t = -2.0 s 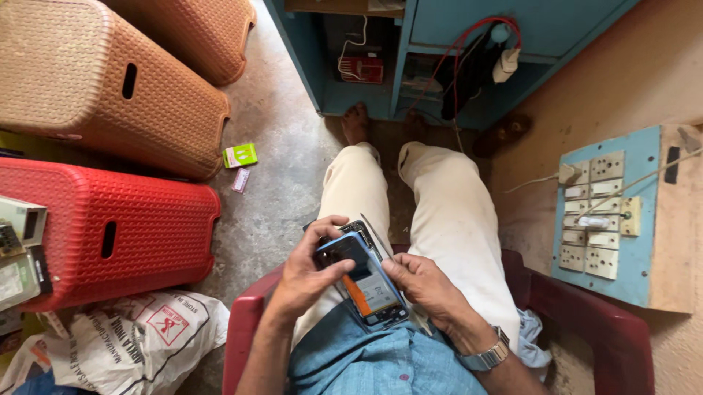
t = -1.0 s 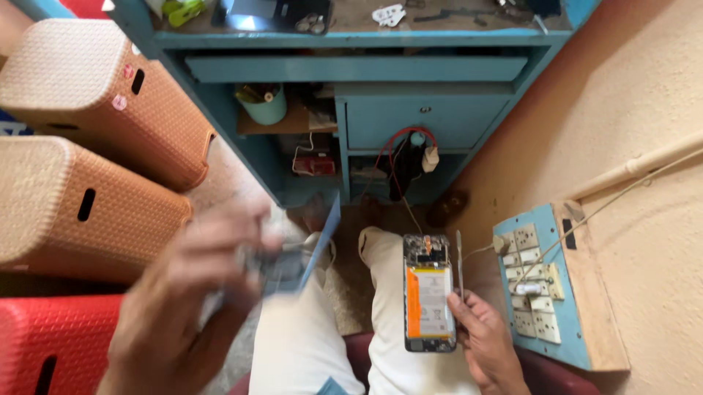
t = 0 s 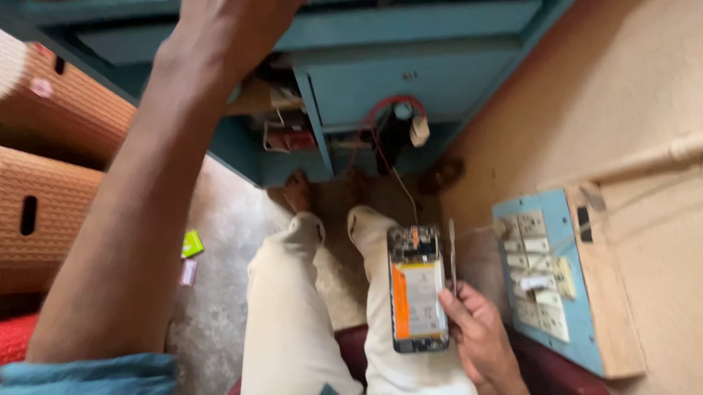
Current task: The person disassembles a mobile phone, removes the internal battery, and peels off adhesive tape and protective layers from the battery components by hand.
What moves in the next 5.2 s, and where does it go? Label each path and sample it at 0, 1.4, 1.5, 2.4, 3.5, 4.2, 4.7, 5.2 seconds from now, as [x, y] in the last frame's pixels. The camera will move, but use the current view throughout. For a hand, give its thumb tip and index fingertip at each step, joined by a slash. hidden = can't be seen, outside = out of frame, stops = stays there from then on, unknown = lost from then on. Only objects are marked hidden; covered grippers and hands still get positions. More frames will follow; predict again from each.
opened smartphone with orange-tabbed battery: [417, 289] [371, 367] [369, 369] [370, 365] [356, 351] [355, 352] [347, 340] [350, 339]
metal pry tool: [454, 269] [464, 326] [468, 321] [443, 326] [459, 339] [482, 371] outside outside
right hand: [447, 299]/[437, 295] [464, 327]/[440, 336] [465, 323]/[440, 334] [412, 330]/[410, 319] [444, 339]/[436, 332] [420, 360]/[419, 349] outside/[389, 380] outside

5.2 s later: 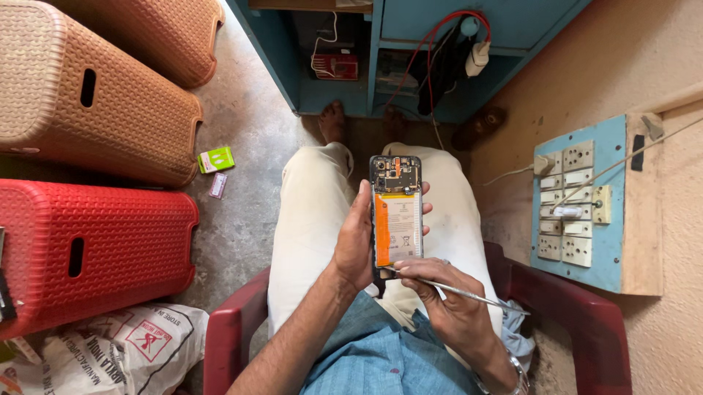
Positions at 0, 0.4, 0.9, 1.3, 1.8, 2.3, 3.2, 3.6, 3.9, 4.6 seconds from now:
opened smartphone with orange-tabbed battery: [397, 217] [390, 216] [392, 212] [393, 209] [393, 211] [386, 208] [383, 204] [379, 205] [372, 206] [360, 209]
metal pry tool: [455, 290] [446, 314] [464, 278] [460, 271] [432, 279] [431, 299] [461, 265] [448, 291] [411, 322] [400, 321]
left hand: [359, 183]/[411, 175] [355, 185]/[401, 173] [352, 184]/[405, 171] [357, 187]/[407, 176] [367, 193]/[402, 173] [365, 196]/[392, 172] [349, 189]/[395, 177] [350, 192]/[392, 177] [350, 193]/[379, 177] [335, 190]/[354, 170]
right hand: [406, 283]/[401, 271] [403, 286]/[401, 276] [409, 266]/[408, 252] [403, 260]/[404, 248] [402, 261]/[404, 251] [402, 267]/[404, 258] [413, 256]/[406, 248] [399, 264]/[401, 254] [400, 276]/[396, 258] [393, 276]/[388, 257]

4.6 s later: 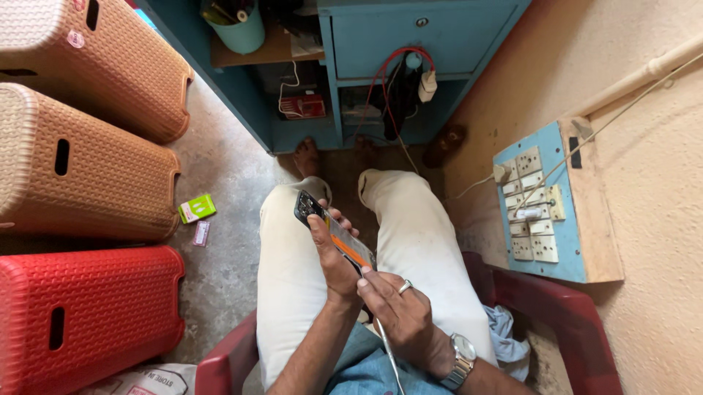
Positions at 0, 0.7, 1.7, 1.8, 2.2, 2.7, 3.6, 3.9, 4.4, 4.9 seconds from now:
opened smartphone with orange-tabbed battery: [337, 236] [347, 236] [360, 234] [366, 232] [422, 259] [390, 248] stops
metal pry tool: [384, 338] [426, 324] [472, 282] [464, 278] [479, 213] [482, 256] [485, 265] [458, 273] [441, 258] [460, 243]
left hand: [311, 221]/[328, 200] [302, 219]/[345, 197] [296, 216]/[362, 180] [299, 217]/[366, 182] [385, 235]/[409, 234] [393, 230]/[393, 216] [399, 236]/[391, 219] [401, 236]/[391, 218] [403, 234]/[392, 216] [400, 232]/[392, 222]
right hand: [374, 295]/[366, 278] [377, 292]/[379, 280] [435, 250]/[421, 240] [422, 252]/[411, 241] [434, 219]/[427, 211] [452, 242]/[442, 233] [440, 249]/[441, 245] [426, 251]/[433, 246] [421, 244]/[427, 243] [430, 236]/[430, 237]

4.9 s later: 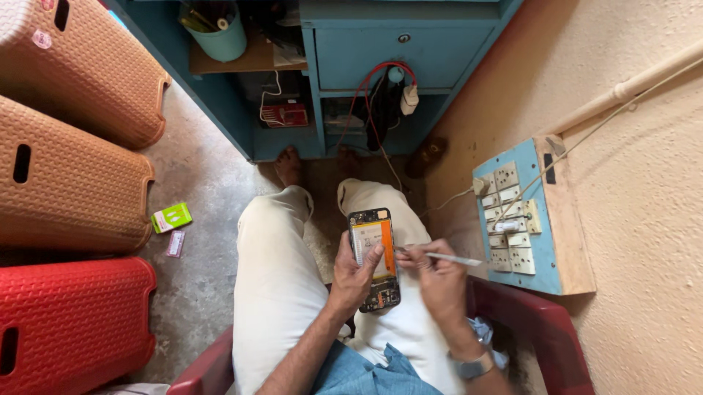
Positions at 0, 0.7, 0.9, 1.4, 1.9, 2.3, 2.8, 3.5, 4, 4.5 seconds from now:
opened smartphone with orange-tabbed battery: [375, 260] [373, 262] [372, 261] [372, 264] [372, 263] [371, 263] [369, 262] [375, 278] stops
metal pry tool: [439, 256] [427, 256] [437, 247] [445, 245] [440, 242] [443, 241] [436, 255] [424, 269] [406, 293] [425, 278]
left hand: [380, 246]/[372, 235] [377, 245]/[373, 238] [375, 243]/[371, 238] [375, 243]/[373, 237] [375, 244]/[373, 234] [387, 257]/[370, 232] [384, 256]/[351, 222] [377, 233]/[363, 233] stops
right hand: [410, 248]/[410, 250] [407, 250]/[407, 254] [414, 244]/[413, 247] [412, 246]/[412, 249] [411, 245]/[408, 248] [404, 244]/[403, 247] [396, 254]/[397, 255] [394, 269]/[393, 267] [384, 282]/[385, 278] [392, 271]/[394, 268]

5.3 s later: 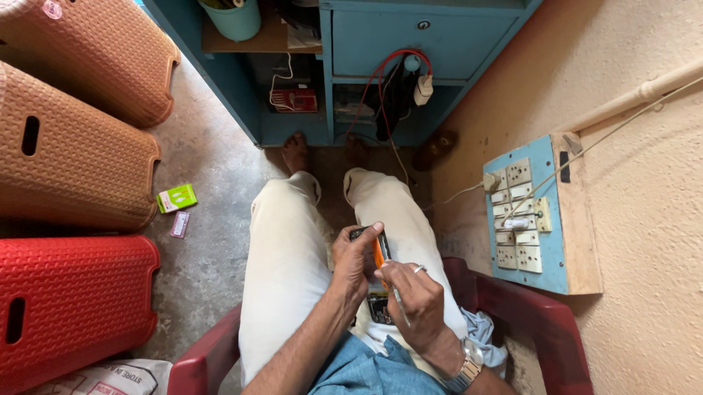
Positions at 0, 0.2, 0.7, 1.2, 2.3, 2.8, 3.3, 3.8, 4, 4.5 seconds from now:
metal pry tool: [398, 296] [392, 294] [432, 282] [435, 298] [423, 308] [454, 257] [440, 253] [443, 257] [448, 277] [445, 262]
left hand: [376, 225]/[365, 228] [376, 225]/[366, 228] [376, 226]/[368, 227] [377, 224]/[363, 226] [383, 224]/[360, 230] [384, 226]/[366, 228] [384, 228]/[367, 229] [398, 242]/[367, 222] [396, 242]/[367, 223] [392, 243]/[366, 225]
right hand: [392, 280]/[382, 268] [390, 282]/[381, 269] [402, 268]/[408, 262] [399, 276]/[406, 270] [399, 279]/[401, 271] [416, 255]/[413, 259] [415, 253]/[412, 257] [412, 255]/[409, 258] [404, 263]/[407, 264] [411, 259]/[410, 261]

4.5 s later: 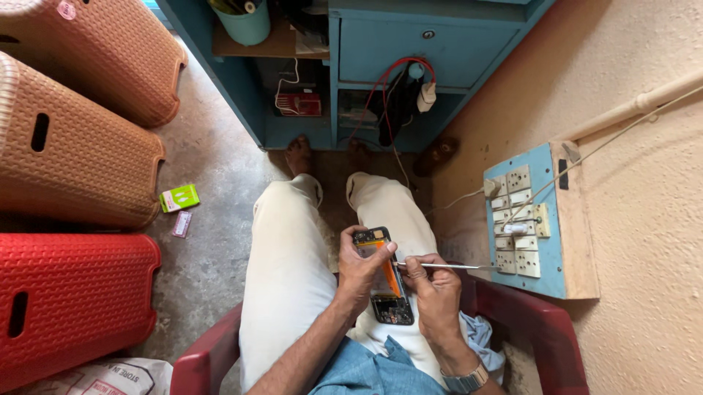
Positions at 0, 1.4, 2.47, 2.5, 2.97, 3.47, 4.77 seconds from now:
opened smartphone with orange-tabbed battery: [386, 276] [386, 275] [383, 280] [383, 278] [367, 248] [376, 260] [382, 284]
metal pry tool: [445, 266] [452, 302] [455, 315] [458, 317] [458, 295] [458, 278] [446, 304]
left hand: [392, 246]/[367, 228] [380, 243]/[364, 225] [378, 250]/[372, 228] [378, 250]/[372, 228] [377, 244]/[362, 225] [380, 243]/[363, 220] [378, 252]/[374, 225]
right hand: [411, 262]/[410, 264] [408, 291]/[409, 291] [417, 303]/[418, 301] [417, 297]/[418, 295] [422, 233]/[420, 234] [440, 262]/[432, 263] [408, 297]/[411, 289]

